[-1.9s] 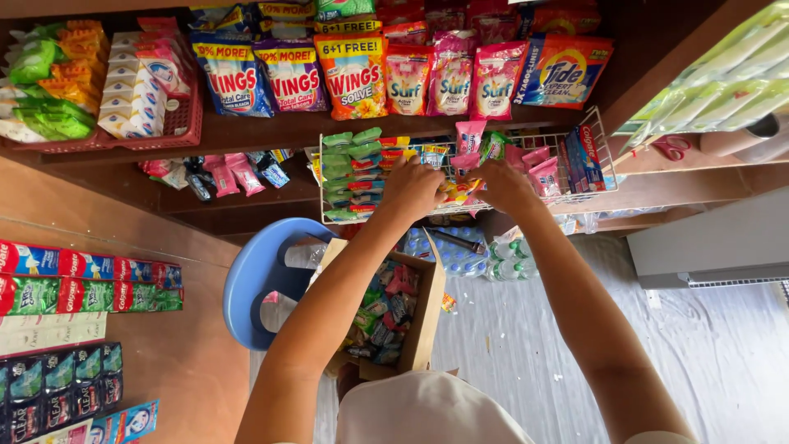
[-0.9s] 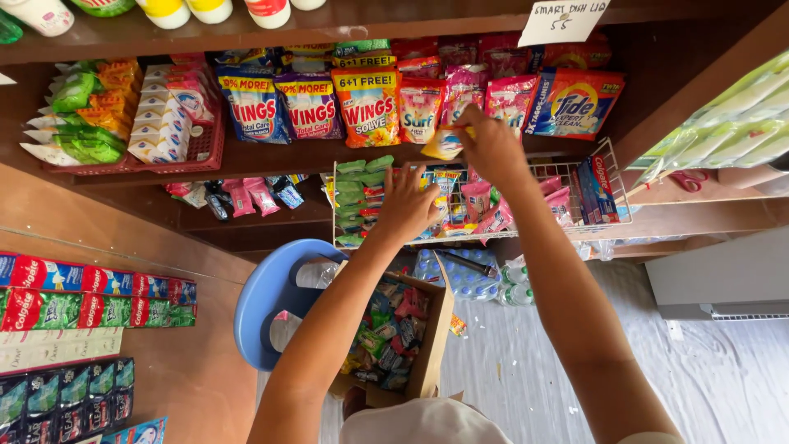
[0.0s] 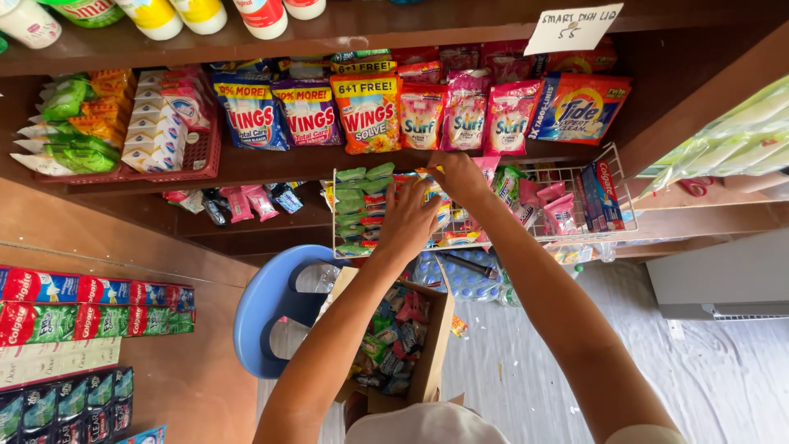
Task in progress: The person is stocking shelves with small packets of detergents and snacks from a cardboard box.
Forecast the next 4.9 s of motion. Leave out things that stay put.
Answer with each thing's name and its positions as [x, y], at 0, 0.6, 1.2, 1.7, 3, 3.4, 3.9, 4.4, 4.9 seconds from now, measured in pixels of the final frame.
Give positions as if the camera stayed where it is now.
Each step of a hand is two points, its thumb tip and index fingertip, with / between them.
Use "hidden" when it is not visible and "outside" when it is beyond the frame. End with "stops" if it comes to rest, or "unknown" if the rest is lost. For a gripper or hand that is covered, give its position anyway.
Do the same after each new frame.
yellow soap packet with red stripe: [432, 183] [447, 190] [438, 177] [439, 174] hidden [432, 165] stops
left hand: [435, 216]/[434, 199] [442, 176]/[439, 171] [431, 184]/[428, 169] [432, 186]/[431, 175] [387, 247]/[381, 236] [344, 295]/[337, 284] [329, 329]/[327, 325] [347, 348]/[349, 339] [352, 348]/[343, 345]
right hand: [429, 171]/[431, 164] [455, 159]/[448, 153] [436, 195]/[444, 160] [458, 229]/[463, 213] [434, 199]/[443, 178] [440, 202]/[456, 173] [449, 272]/[455, 270] [407, 363]/[405, 353] [401, 363]/[399, 349]

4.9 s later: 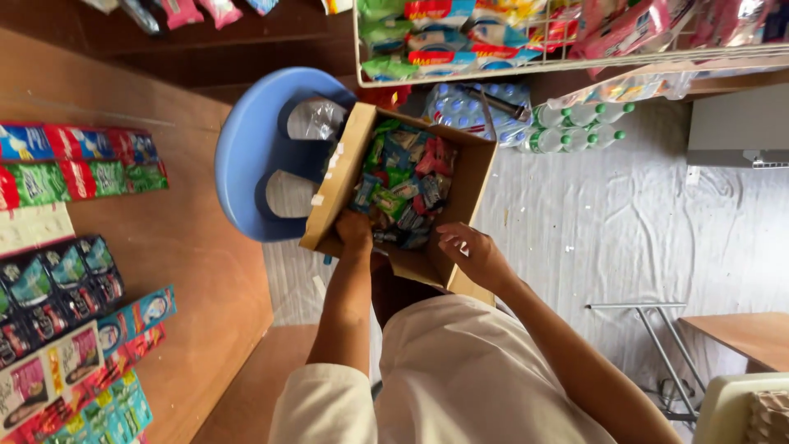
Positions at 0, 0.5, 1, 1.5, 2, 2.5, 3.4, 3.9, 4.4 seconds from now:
yellow soap packet with blue logo: hidden hidden [379, 226] [448, 254] [502, 276] [680, 108] [542, 30] [539, 36] [552, 8]
left hand: [366, 217]/[355, 214] [359, 216]/[357, 219] [355, 226]/[350, 225] [404, 227]/[401, 225] [477, 241]/[470, 231] [457, 219]/[454, 207] [460, 219]/[455, 207] [503, 186]/[494, 174] [529, 3]/outside
right hand: [445, 245]/[441, 229] [447, 243]/[443, 229] [433, 230]/[429, 218] [446, 249]/[442, 230] [482, 263]/[482, 237] [604, 108]/[613, 78] [521, 53]/[543, 6] [519, 65]/[547, 4] [508, 60]/outside

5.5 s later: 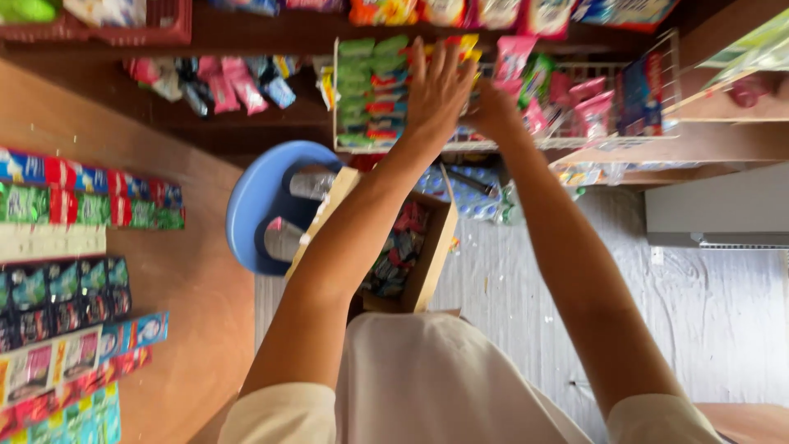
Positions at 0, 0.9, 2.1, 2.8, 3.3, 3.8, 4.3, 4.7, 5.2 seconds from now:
yellow soap packet with blue logo: hidden hidden [419, 239] [454, 113] [460, 108] stops
left hand: [454, 89]/[461, 61] [350, 270]/[349, 272] [403, 240]/[402, 231] [431, 192]/[428, 179] [412, 183]/[407, 172] [357, 222]/[352, 216] [348, 258]/[353, 254] [361, 259]/[357, 259] [361, 267]/[360, 253]
right hand: [455, 125]/[473, 89] [406, 273]/[403, 266] [409, 251]/[412, 228] [450, 126]/[465, 101] [461, 127]/[482, 91] [468, 129]/[477, 101] [398, 246]/[394, 244] [398, 274]/[399, 272] [398, 267]/[398, 265]

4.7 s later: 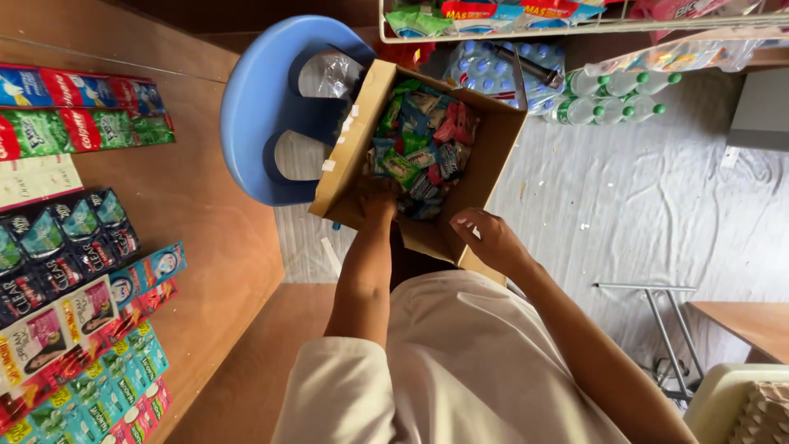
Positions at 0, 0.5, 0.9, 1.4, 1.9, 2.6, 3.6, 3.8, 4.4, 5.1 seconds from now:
green packet: [401, 169] [401, 169] [401, 169] [401, 170] [402, 170] [483, 185] [423, 200] stops
small dark blue packet: hidden hidden hidden hidden [390, 165] [431, 180] hidden hidden hidden hidden
left hand: [393, 183]/[387, 181] [392, 192]/[390, 175] [397, 195]/[400, 176] [390, 175]/[386, 146] [403, 177]/[400, 161] [449, 185]/[444, 175] [434, 123]/[436, 108] [427, 133]/[432, 112] [429, 91]/[428, 73] [432, 90]/[428, 76]
right hand: [456, 226]/[455, 222] [455, 216]/[453, 211] [456, 216]/[454, 211] [454, 209]/[452, 206] [446, 200]/[446, 191] [482, 175]/[482, 149] [455, 173]/[454, 154] [451, 173]/[449, 154] [447, 172]/[446, 152] [447, 170]/[447, 147]

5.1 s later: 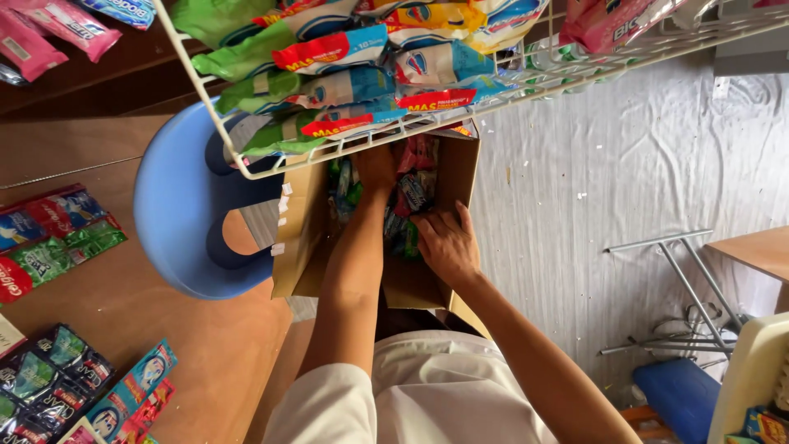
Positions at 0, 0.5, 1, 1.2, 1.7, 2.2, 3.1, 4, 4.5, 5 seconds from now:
yellow soap packet with blue logo: [510, 17] [510, 17] [510, 17] [510, 17] [510, 17] [510, 17] [510, 17] [458, 76] hidden hidden
blue and white soap packet with red stripe: hidden hidden hidden hidden [421, 248] [460, 234] [393, 226] [405, 219] [367, 114] [426, 80]
left hand: [391, 140]/[384, 125] [407, 157]/[384, 128] [400, 148]/[397, 133] [386, 167]/[389, 157] [422, 301]/[412, 296] [406, 275]/[423, 253] [404, 289]/[379, 250] [431, 293]/[410, 259] [401, 175]/[349, 132] [446, 106]/[421, 45]
right hand: [422, 240]/[416, 217] [424, 244]/[418, 221] [422, 251]/[415, 227] [417, 249]/[415, 233] [439, 255]/[425, 238] [493, 267]/[484, 236] [492, 227]/[465, 178] [442, 110]/[441, 83] [471, 45]/[488, 15] [552, 73]/[580, 53]

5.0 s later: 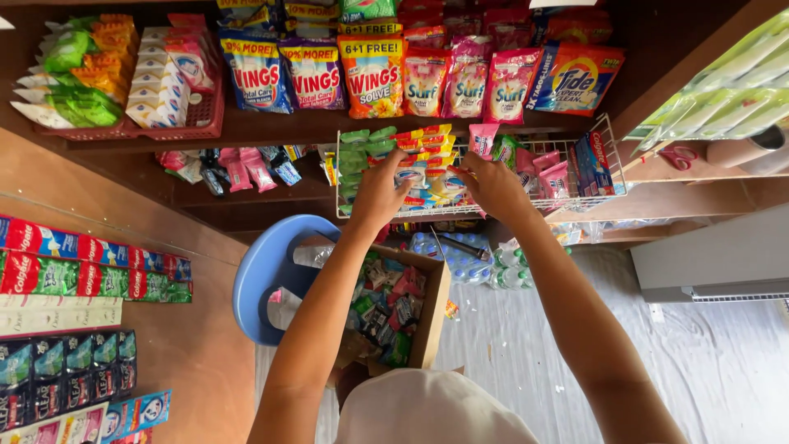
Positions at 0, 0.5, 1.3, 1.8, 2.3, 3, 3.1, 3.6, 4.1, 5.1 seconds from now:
blue and white soap packet with red stripe: hidden hidden hidden hidden hidden hidden hidden [389, 269] [381, 264] [357, 263]
left hand: [415, 180]/[407, 155] [410, 187]/[404, 168] [403, 180]/[406, 174] [369, 286]/[363, 298] [373, 303]/[374, 287] [387, 272]/[381, 261] [385, 264]/[378, 256] [391, 266]/[384, 259] [377, 259]/[376, 255] [360, 269]/[348, 254]
right hand: [455, 172]/[466, 168] [446, 187]/[451, 175] [443, 178]/[443, 168] [409, 307]/[412, 306] [404, 313]/[408, 308] [402, 315]/[404, 305] [401, 315]/[403, 306] [399, 315]/[401, 304] [396, 315]/[399, 308] [406, 197]/[405, 187]

